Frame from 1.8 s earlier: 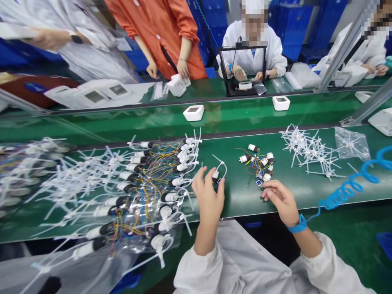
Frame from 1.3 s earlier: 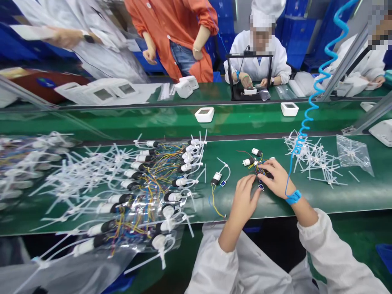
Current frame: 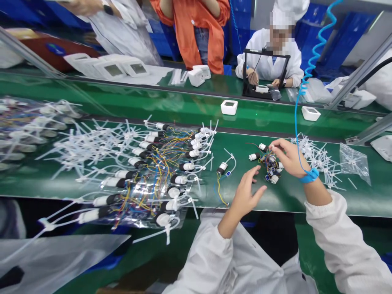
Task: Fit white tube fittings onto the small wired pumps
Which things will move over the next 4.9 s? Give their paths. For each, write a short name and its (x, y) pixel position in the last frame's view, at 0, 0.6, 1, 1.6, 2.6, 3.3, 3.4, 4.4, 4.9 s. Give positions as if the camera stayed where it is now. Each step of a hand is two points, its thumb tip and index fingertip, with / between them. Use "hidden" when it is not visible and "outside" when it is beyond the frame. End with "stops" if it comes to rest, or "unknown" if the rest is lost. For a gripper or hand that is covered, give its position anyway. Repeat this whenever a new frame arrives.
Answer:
tangled bunch of small wired pumps: (268, 163) (263, 165) (264, 171) (268, 170) (269, 173) (270, 174) (270, 174) (275, 177) (275, 178)
left hand: (264, 186)/(260, 167) (264, 184)/(258, 166) (259, 181)/(256, 183) (267, 178)/(266, 180) (263, 183)/(262, 183) (263, 175)/(263, 175) (264, 176)/(266, 176) (276, 189)/(280, 181) (273, 188)/(275, 190)
right hand: (272, 148)/(269, 149) (274, 149)/(268, 152) (295, 182)/(290, 183) (294, 183)/(288, 181) (276, 186)/(274, 188) (294, 163)/(288, 165) (294, 162)/(288, 164) (316, 182)/(310, 188) (320, 188)/(314, 195)

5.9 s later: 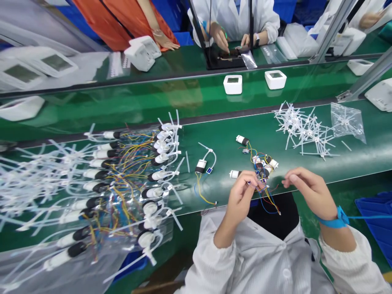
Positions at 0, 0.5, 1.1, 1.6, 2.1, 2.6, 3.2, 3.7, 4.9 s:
tangled bunch of small wired pumps: (262, 167) (257, 167) (254, 169) (253, 167) (252, 167) (255, 166) (256, 166) (257, 166) (255, 154)
small black and white wired pump: hidden hidden hidden hidden hidden (256, 173) (258, 174) (256, 175) (263, 162)
left hand: (254, 183)/(256, 188) (246, 185)/(246, 191) (249, 179)/(256, 171) (249, 179)/(261, 172) (253, 179)/(257, 169) (253, 178)/(255, 170) (253, 181)/(259, 169) (249, 181)/(257, 169) (261, 168)/(264, 159)
right hand: (287, 178)/(283, 182) (263, 176)/(258, 168) (261, 177)/(255, 171) (259, 175)/(255, 174) (257, 173)/(254, 173) (264, 166)/(265, 170) (262, 170)/(262, 173) (266, 168)/(266, 168) (261, 164)/(257, 157)

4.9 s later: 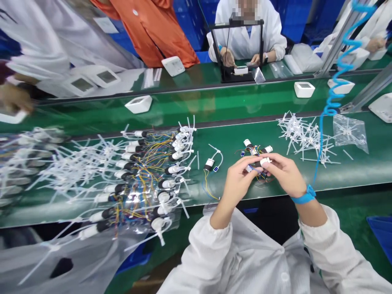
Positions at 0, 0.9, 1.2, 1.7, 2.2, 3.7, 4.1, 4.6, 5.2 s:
small black and white wired pump: (263, 163) (293, 169) (294, 168) (285, 168) (286, 166) (277, 181) stops
small blue wired valve: (249, 168) (255, 194) (252, 192) (247, 189) (250, 190) (250, 190) (250, 192) (247, 193) (242, 190)
left hand: (261, 168)/(263, 159) (265, 194)/(268, 194) (255, 194)/(264, 191) (246, 189)/(258, 191) (260, 187)/(260, 178) (261, 186)/(263, 178) (261, 186)/(262, 180) (258, 187)/(259, 186) (253, 185)/(252, 182)
right hand: (261, 163)/(258, 158) (300, 163)/(290, 166) (302, 158)/(292, 163) (290, 157)/(284, 163) (281, 167)/(283, 163) (263, 184)/(273, 181) (264, 182)/(273, 181) (270, 182)/(276, 177) (260, 187)/(270, 183)

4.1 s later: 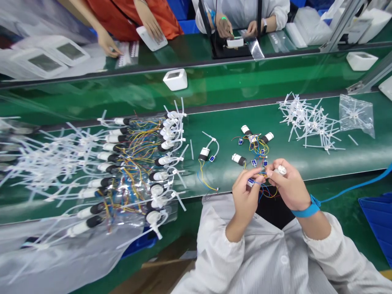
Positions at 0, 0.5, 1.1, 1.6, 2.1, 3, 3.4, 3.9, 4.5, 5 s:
small black and white wired pump: (281, 171) (280, 170) (279, 173) (280, 172) (299, 169) (295, 192) (296, 179) (300, 170) (300, 180) (288, 181)
small blue wired valve: (251, 182) (247, 184) (242, 181) (236, 176) (212, 171) (288, 189) (291, 174) (294, 167) (294, 175) (281, 178)
left hand: (262, 176)/(263, 170) (259, 177)/(259, 175) (254, 175)/(252, 172) (246, 173)/(246, 167) (218, 166)/(219, 165) (290, 213)/(292, 174) (293, 184)/(301, 166) (288, 194)/(299, 171) (291, 213)/(303, 200) (284, 179)/(290, 177)
right hand: (266, 172)/(275, 170) (273, 172)/(279, 166) (261, 177)/(272, 173) (265, 176)/(275, 172) (284, 170)/(292, 165) (282, 193)/(278, 191) (290, 177)/(282, 176) (295, 167)/(290, 169) (294, 176)/(288, 176) (281, 180)/(278, 178)

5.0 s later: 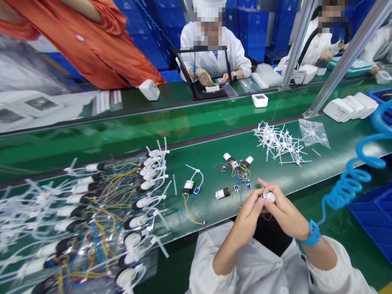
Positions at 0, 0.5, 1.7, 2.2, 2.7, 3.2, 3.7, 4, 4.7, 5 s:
small black and white wired pump: (268, 198) (263, 205) (241, 182) (245, 184) (248, 186) (246, 186) (246, 185) (247, 187) (247, 193) (244, 192)
small blue wired valve: (262, 196) hidden (236, 183) (240, 184) hidden hidden hidden (242, 185) hidden hidden
white branched tube fitting: hidden hidden hidden (282, 153) (282, 162) (273, 166) (268, 166) (266, 167) (258, 180) (255, 180)
left hand: (263, 197)/(271, 194) (262, 197)/(266, 198) (245, 181)/(245, 176) (246, 183)/(248, 177) (246, 184)/(250, 175) (252, 187)/(251, 177) (246, 183)/(249, 177) (248, 184)/(251, 181) (258, 192)/(255, 192) (254, 189)/(252, 192)
right hand: (261, 198)/(260, 197) (253, 210)/(255, 184) (275, 154)/(273, 155) (284, 150)/(282, 151) (289, 164)/(289, 162) (281, 170)/(286, 170) (275, 171)/(279, 166) (276, 168)/(276, 168) (269, 185)/(267, 184) (267, 190)/(267, 180)

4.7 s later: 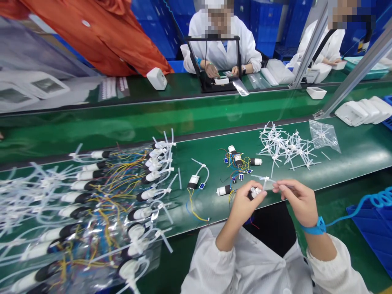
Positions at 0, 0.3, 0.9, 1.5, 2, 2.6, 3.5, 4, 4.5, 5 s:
small black and white wired pump: (254, 193) (251, 191) (256, 187) (259, 187) (260, 187) (260, 187) (261, 191) stops
white branched tube fitting: (266, 180) (264, 180) (272, 179) (275, 178) (275, 179) (276, 178) (276, 189) (276, 186) (276, 180) (277, 176)
left hand: (265, 193)/(262, 192) (261, 189)/(259, 191) (262, 190)/(260, 182) (260, 186)/(261, 183) (260, 186)/(261, 185) (260, 186)/(261, 186) (263, 191)/(265, 189) (262, 193)/(265, 190) (262, 190)/(264, 186) (262, 188)/(263, 186)
right hand: (279, 186)/(276, 185) (277, 192)/(276, 181) (267, 185)/(266, 186) (267, 182)/(269, 181) (266, 184)/(268, 183) (266, 184)/(269, 183) (268, 189)/(269, 191) (269, 190)/(265, 191) (277, 189)/(275, 187) (277, 177)/(272, 167)

